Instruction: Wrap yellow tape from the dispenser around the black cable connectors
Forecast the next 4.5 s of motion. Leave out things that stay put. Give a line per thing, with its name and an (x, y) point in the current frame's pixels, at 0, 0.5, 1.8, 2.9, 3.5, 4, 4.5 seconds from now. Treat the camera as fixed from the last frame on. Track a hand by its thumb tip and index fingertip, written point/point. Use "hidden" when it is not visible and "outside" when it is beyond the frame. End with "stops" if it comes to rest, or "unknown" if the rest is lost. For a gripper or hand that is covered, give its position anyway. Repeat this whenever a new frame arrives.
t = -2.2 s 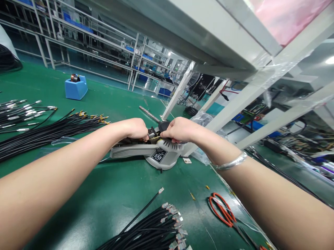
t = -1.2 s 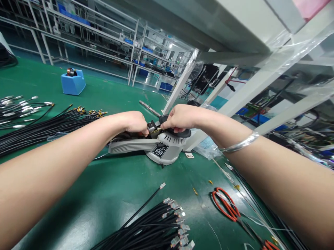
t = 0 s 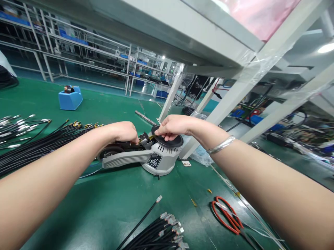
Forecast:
left hand: (137, 143)/(137, 144) (137, 142)/(136, 144) (137, 143)/(136, 144) (134, 136)/(136, 140) (109, 150)/(112, 148) (104, 151)/(107, 149) (89, 158)/(95, 149)
right hand: (154, 134)/(160, 136) (153, 135)/(158, 136) (152, 135)/(162, 136) (176, 140)/(155, 135) stops

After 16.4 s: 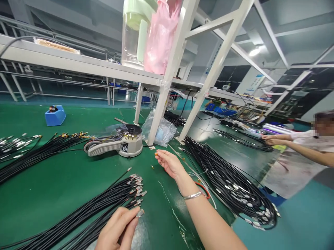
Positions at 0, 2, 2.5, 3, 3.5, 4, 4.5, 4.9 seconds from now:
black cable with metal connector: (140, 212) hidden hidden hidden (145, 222) (145, 225) (144, 223) (143, 223)
small piece of yellow tape: hidden hidden (140, 136) (152, 134) (149, 229) (147, 230) (145, 229) (144, 225)
right hand: (158, 151)/(156, 151) (140, 130)/(140, 131) (139, 132)/(140, 133) (151, 134)/(150, 136) (148, 229)/(146, 234) (145, 228)/(144, 237) (144, 228)/(143, 234) (142, 229)/(140, 234)

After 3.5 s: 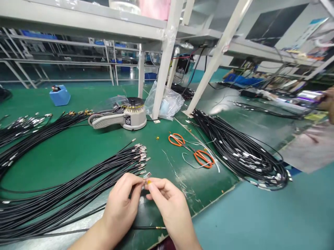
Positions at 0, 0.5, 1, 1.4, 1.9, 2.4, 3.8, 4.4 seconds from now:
black cable with metal connector: (146, 178) (145, 180) (144, 178) (143, 177) (142, 176) (142, 175) (142, 176) (142, 186)
small piece of yellow tape: (149, 182) (147, 183) (145, 182) (143, 179) (142, 178) (141, 178) (140, 178) (142, 186)
left hand: (141, 183)/(145, 185) (138, 188)/(149, 185) (136, 187)/(149, 184) (135, 186)/(148, 180) (135, 185)/(145, 177) (137, 180)/(142, 176) (142, 176)/(139, 187) (143, 186)/(138, 200)
right hand: (147, 182)/(147, 186) (145, 181)/(145, 188) (143, 181)/(143, 186) (141, 181)/(141, 185) (141, 180)/(139, 183) (142, 180)/(138, 182) (141, 178)/(140, 181) (142, 184)/(144, 187)

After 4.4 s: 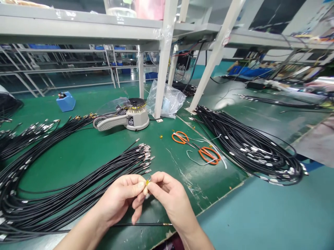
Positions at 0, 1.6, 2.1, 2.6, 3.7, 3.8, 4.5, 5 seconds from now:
small piece of yellow tape: hidden hidden (147, 106) (161, 117) (143, 174) (143, 174) (143, 173) (142, 171)
left hand: (148, 183)/(144, 198) (143, 171)/(146, 174) (148, 157)/(152, 154) (139, 173)/(144, 165) (134, 180)/(144, 172) (134, 179)/(145, 171) (134, 180)/(143, 166) (137, 178)/(142, 171)
right hand: (147, 182)/(149, 185) (165, 130)/(164, 134) (147, 101)/(147, 103) (159, 116)/(157, 118) (149, 178)/(143, 173) (149, 178)/(143, 173) (149, 179)/(143, 172) (142, 170)/(143, 177)

